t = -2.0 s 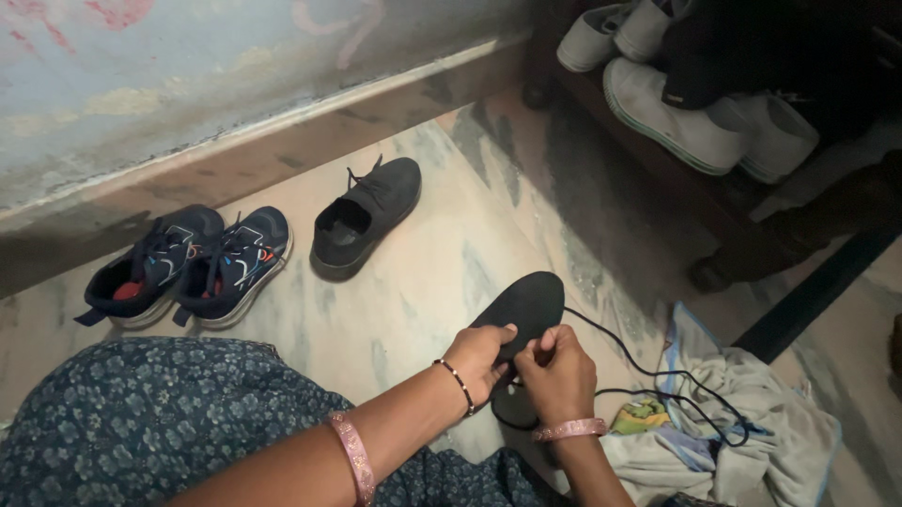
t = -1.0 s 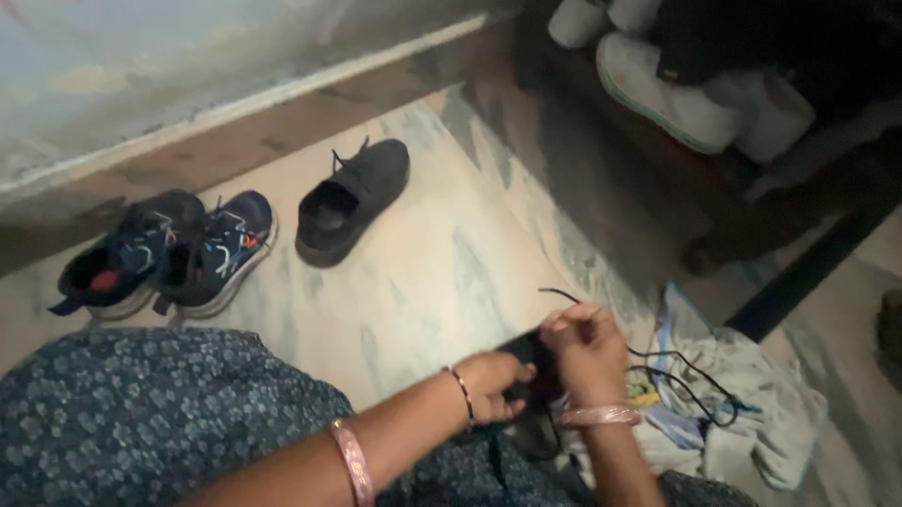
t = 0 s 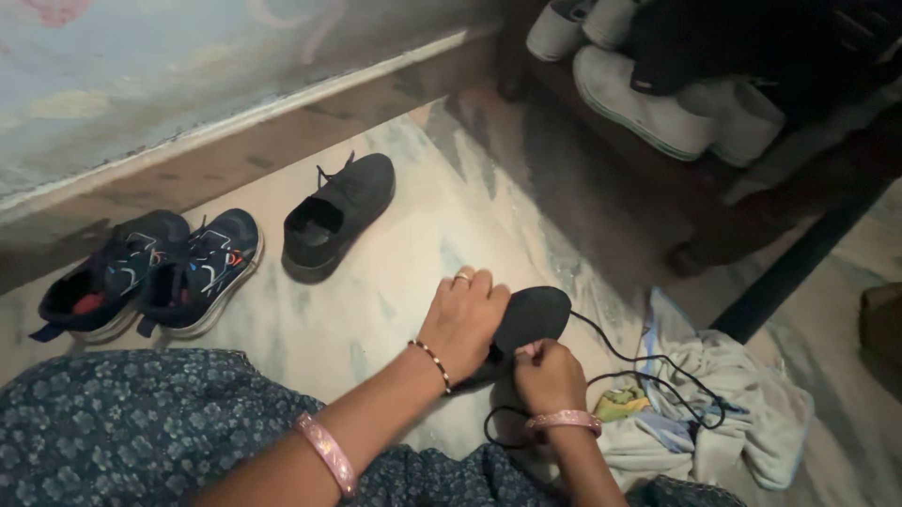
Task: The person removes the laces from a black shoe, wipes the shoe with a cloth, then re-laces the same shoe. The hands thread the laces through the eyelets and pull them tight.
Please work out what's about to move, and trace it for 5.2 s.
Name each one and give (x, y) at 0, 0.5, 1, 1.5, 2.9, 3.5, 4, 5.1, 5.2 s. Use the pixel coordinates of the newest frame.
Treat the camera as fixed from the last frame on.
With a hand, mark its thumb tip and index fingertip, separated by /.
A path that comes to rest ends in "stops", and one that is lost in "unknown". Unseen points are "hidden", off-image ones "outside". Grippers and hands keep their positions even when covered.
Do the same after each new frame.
black shoe: (516, 330) (515, 336) (507, 339) (515, 335) (537, 330) (544, 323) (563, 390) (501, 323) (498, 325)
black shoelace: (634, 366) (642, 368) (633, 365) (632, 367) (668, 367) (673, 373) (671, 376) (630, 367) (632, 368)
left hand: (484, 324)/(494, 306) (493, 336)/(513, 332) (501, 335)/(512, 326) (517, 331)/(521, 319) (534, 317)/(540, 306) (530, 330)/(555, 308) (552, 399)/(571, 392) (518, 327)/(507, 309) (510, 318)/(492, 301)
right hand: (522, 352)/(528, 358) (521, 351)/(522, 354) (523, 341)/(522, 346) (533, 337)/(534, 337) (551, 332)/(564, 326) (566, 334)/(573, 330) (561, 330)/(566, 324) (527, 343)/(526, 343) (523, 344)/(521, 346)

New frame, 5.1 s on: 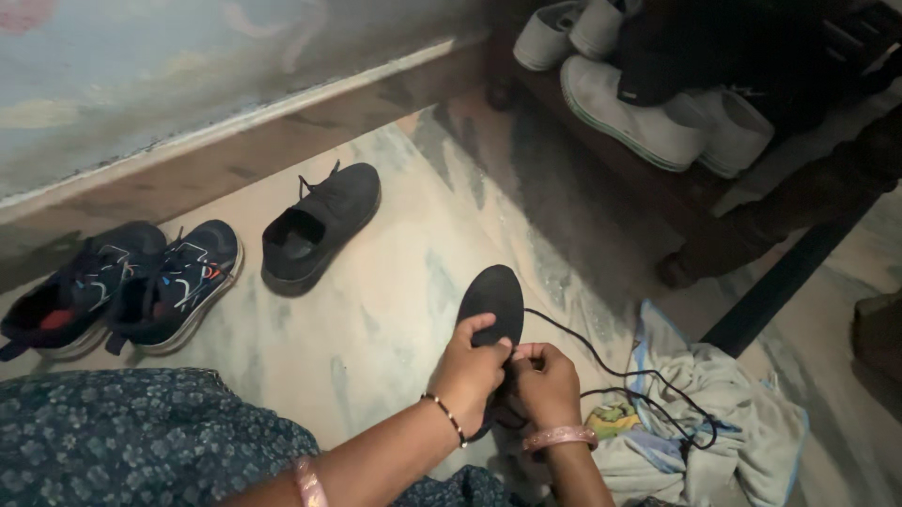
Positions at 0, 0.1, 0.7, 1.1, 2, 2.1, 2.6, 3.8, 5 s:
left hand: (509, 340)/(499, 320) (502, 331)/(483, 313) (499, 346)/(490, 328) (503, 353)/(496, 335) (504, 354)/(498, 347) (506, 353)/(501, 343) (504, 365)/(497, 351) stops
right hand: (519, 355)/(518, 355) (515, 357)/(513, 358) (527, 355)/(533, 350) (524, 355)/(531, 355) (518, 361)/(522, 361) (517, 365)/(522, 365) (514, 367)/(521, 359) (514, 370)/(520, 374) (527, 380)/(541, 358)

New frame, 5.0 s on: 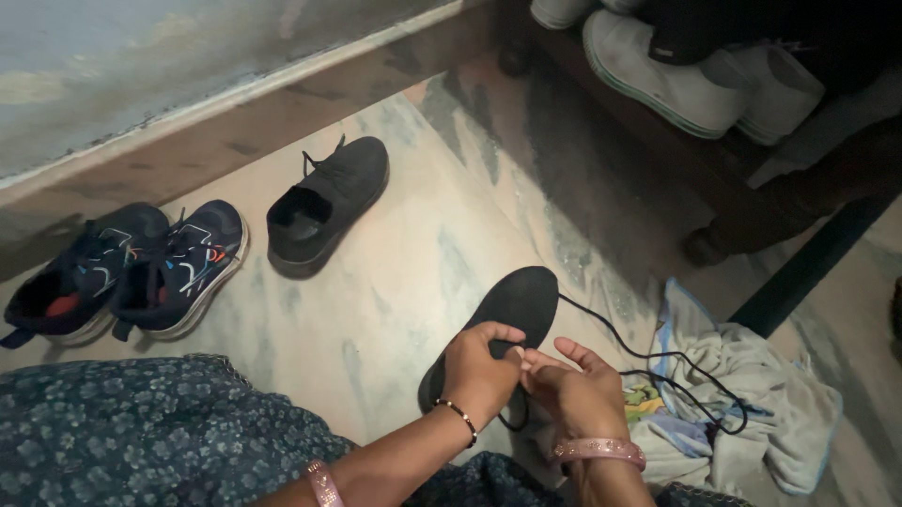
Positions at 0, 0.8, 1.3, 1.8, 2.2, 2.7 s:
black shoe: (505, 330) (504, 332) (507, 339) (509, 355) (503, 357) (495, 360)
left hand: (517, 347)/(517, 340) (512, 341)/(515, 336) (514, 349)/(512, 332) (503, 338)/(512, 337) (509, 338)/(510, 338) (430, 247)/(435, 243)
right hand: (543, 366)/(557, 343) (528, 356)/(535, 356) (526, 357)/(527, 353) (502, 379)/(539, 348) (509, 380)/(543, 342) (519, 381)/(561, 343)

